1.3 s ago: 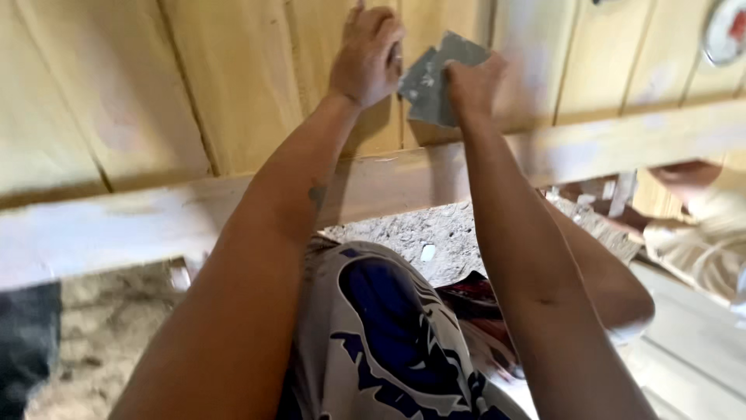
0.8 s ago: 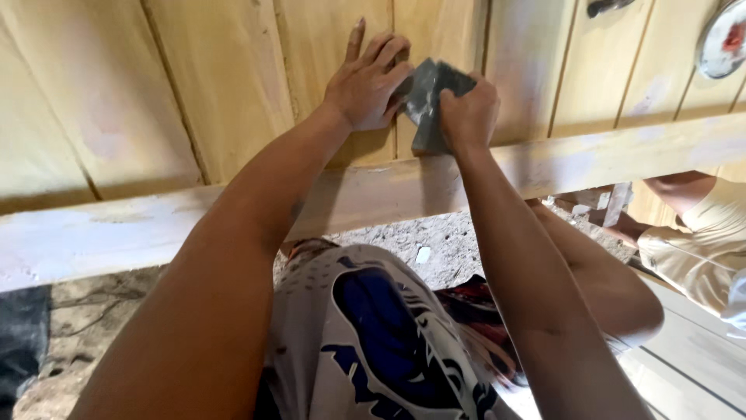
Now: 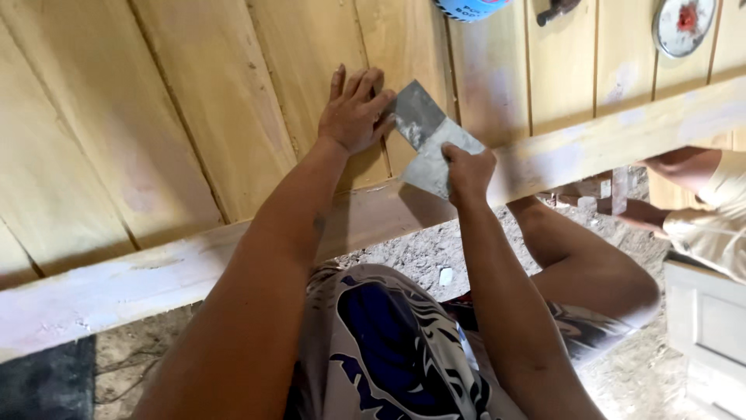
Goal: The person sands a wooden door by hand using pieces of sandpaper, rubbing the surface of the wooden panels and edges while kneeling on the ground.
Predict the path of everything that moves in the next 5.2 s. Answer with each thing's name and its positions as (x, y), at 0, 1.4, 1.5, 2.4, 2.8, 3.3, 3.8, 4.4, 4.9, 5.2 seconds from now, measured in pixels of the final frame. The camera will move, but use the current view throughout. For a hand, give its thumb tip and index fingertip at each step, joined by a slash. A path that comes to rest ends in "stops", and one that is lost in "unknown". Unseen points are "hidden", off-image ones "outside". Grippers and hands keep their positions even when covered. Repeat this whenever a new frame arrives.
grey metal scraper plate: (443, 160) (418, 151) (413, 148) (410, 134) (406, 129) (414, 132) (419, 146) (402, 107) (396, 114) (418, 121)
left hand: (392, 119)/(390, 95) (382, 121)/(387, 97) (379, 121)/(386, 94) (381, 126)/(389, 102) (384, 126)/(391, 101) (383, 116)/(386, 97) (385, 127)/(390, 101) (375, 101)/(374, 86) (369, 103)/(369, 86) (383, 90)/(375, 72)
right hand: (442, 147)/(448, 144) (423, 135)/(439, 120) (421, 131)/(433, 115) (415, 118)/(427, 111) (417, 111)/(429, 101) (420, 115)/(434, 98) (422, 121)/(434, 106) (408, 102)/(419, 87) (402, 92)/(419, 72) (422, 100)/(432, 91)

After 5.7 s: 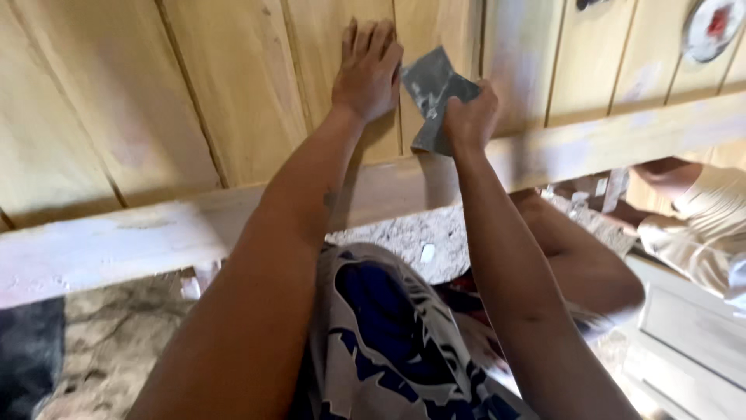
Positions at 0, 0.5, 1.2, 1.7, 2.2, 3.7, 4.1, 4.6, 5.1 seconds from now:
grey metal scraper plate: (446, 117) (476, 165) (405, 295) (566, 261) (488, 281) (558, 301) (514, 288) (492, 271) (526, 321)
grey metal scraper plate with putty smears: (428, 78) (428, 78) (428, 78) (428, 78) (428, 78) hidden hidden hidden (395, 228)
left hand: (394, 87)/(393, 65) (408, 117)/(401, 84) (372, 215)/(385, 219) (396, 292)/(395, 284) (434, 255)/(420, 267) (500, 311)/(526, 282) (506, 358)/(526, 337) (486, 317)/(493, 290) (467, 305)/(471, 292)
right hand: (454, 114)/(468, 103) (499, 167)/(497, 153) (415, 293)/(407, 271) (564, 270)/(567, 249) (523, 306)/(521, 290) (552, 333)/(546, 289) (546, 306)/(513, 240) (520, 291)/(494, 250) (596, 286)/(531, 247)

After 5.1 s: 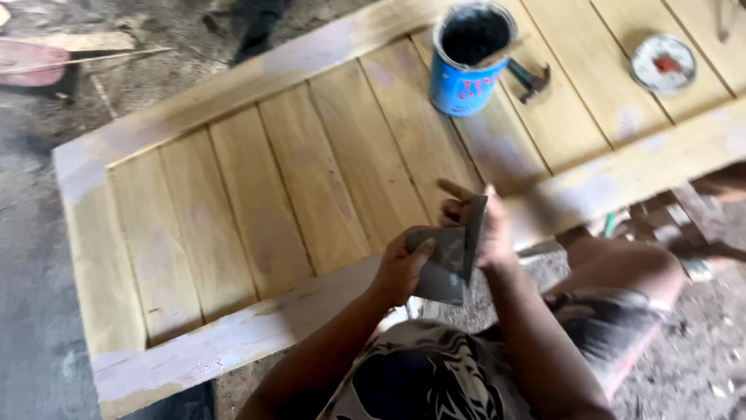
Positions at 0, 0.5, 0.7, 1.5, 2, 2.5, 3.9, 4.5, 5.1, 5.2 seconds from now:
grey metal scraper plate: (474, 239) (455, 254) (483, 249) (414, 255) (390, 274) (401, 268) (431, 184) (415, 149) (410, 204) (408, 208)
grey metal scraper plate with putty smears: (437, 265) (423, 244) (446, 261) (386, 256) (386, 224) (395, 223) (333, 294) (304, 253) (371, 183) (369, 180)
left hand: (425, 238)/(431, 234) (428, 230)/(436, 227) (434, 235)/(439, 228) (404, 229)/(412, 215) (365, 203)/(405, 181) (362, 202)/(424, 173) (341, 314)/(346, 308) (303, 276)/(339, 257) (387, 203)/(369, 183) (385, 205)/(369, 185)
right hand: (493, 191)/(443, 187) (475, 227)/(437, 218) (473, 216)/(442, 218) (426, 239)/(417, 234) (397, 278)/(381, 253) (408, 269)/(392, 251) (428, 185)/(428, 178) (416, 168)/(418, 167) (426, 208)/(404, 196) (423, 210)/(402, 198)

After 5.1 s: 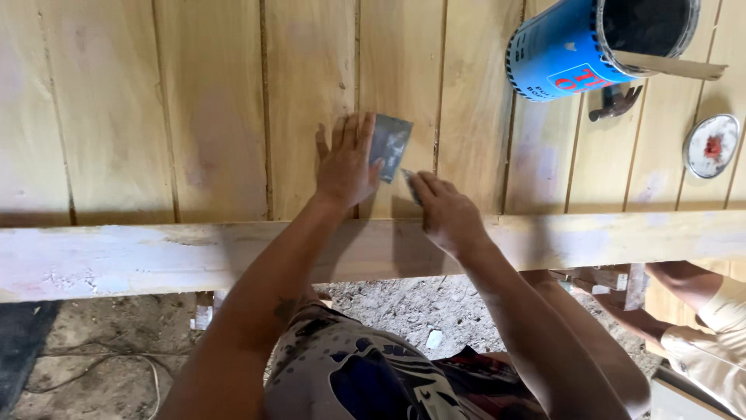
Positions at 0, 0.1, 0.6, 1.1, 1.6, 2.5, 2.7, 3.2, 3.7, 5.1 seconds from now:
grey metal scraper plate: (413, 187) (405, 186) (390, 148) (383, 152) (385, 180) (395, 186) (387, 163) (390, 147) (408, 157) (408, 146)
left hand: (378, 161)/(365, 118) (374, 162)/(364, 122) (370, 162)/(366, 132) (360, 150)/(355, 117) (361, 161)/(359, 132) (375, 164)/(376, 133) (374, 156)/(373, 126) (374, 155)/(372, 118) (376, 154)/(374, 124) (380, 162)/(384, 134)
right hand: (431, 203)/(411, 172) (422, 199)/(403, 168) (410, 156)/(390, 129) (403, 162)/(384, 137) (398, 191)/(383, 165) (411, 199)/(390, 177) (403, 180)/(386, 158) (406, 159)/(390, 136) (423, 170)/(410, 144) (428, 148)/(415, 124)

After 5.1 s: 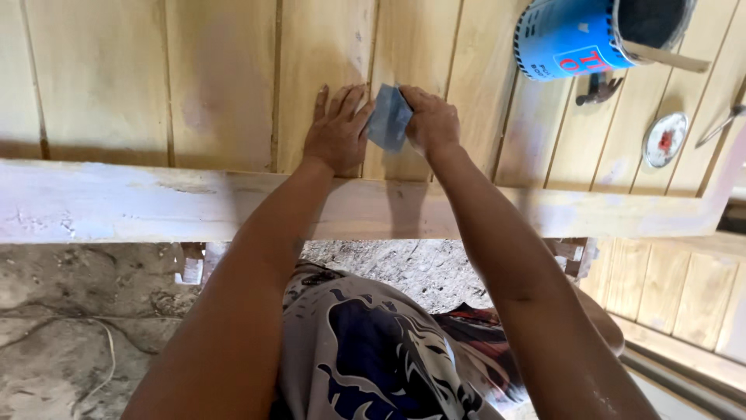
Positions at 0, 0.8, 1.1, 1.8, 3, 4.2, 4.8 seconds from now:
grey metal scraper plate: (393, 119) (385, 155) (384, 165) (496, 192) (545, 242) (480, 269) (445, 186)
grey metal scraper plate with putty smears: (382, 117) (382, 117) (382, 117) (395, 139) (566, 240) (469, 227) (397, 142)
left hand: (366, 132)/(372, 104) (363, 134)/(371, 110) (359, 130)/(363, 103) (380, 156)/(348, 123) (469, 196)/(468, 180) (409, 177)/(445, 180) (382, 133)/(381, 119)
right hand: (412, 122)/(400, 97) (398, 171)/(385, 141) (395, 171)/(381, 144) (507, 187)/(500, 169) (549, 251)/(545, 233) (484, 278)/(486, 253) (447, 195)/(443, 170)

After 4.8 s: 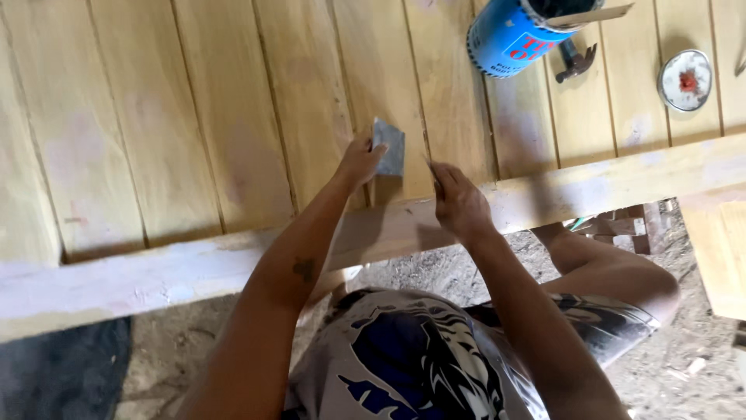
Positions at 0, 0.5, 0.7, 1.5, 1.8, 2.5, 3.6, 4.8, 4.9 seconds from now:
grey metal scraper plate: (434, 175) (400, 163) (398, 156) (390, 151) (390, 150) (379, 142) (377, 136) (385, 138) (382, 129)
grey metal scraper plate with putty smears: (388, 148) (369, 121) stops
left hand: (381, 145)/(380, 133) (363, 153)/(360, 133) (367, 143)/(356, 109) (365, 139)/(365, 108) (364, 139)/(364, 107) (359, 130)/(356, 103) stops
right hand: (437, 183)/(429, 162) (412, 171)/(386, 153) (411, 164)/(388, 148) (403, 159)/(380, 141) (400, 157)/(379, 139) (394, 151)/(374, 135) (389, 144)/(373, 129) (399, 146)/(383, 128) (397, 139)/(381, 121)

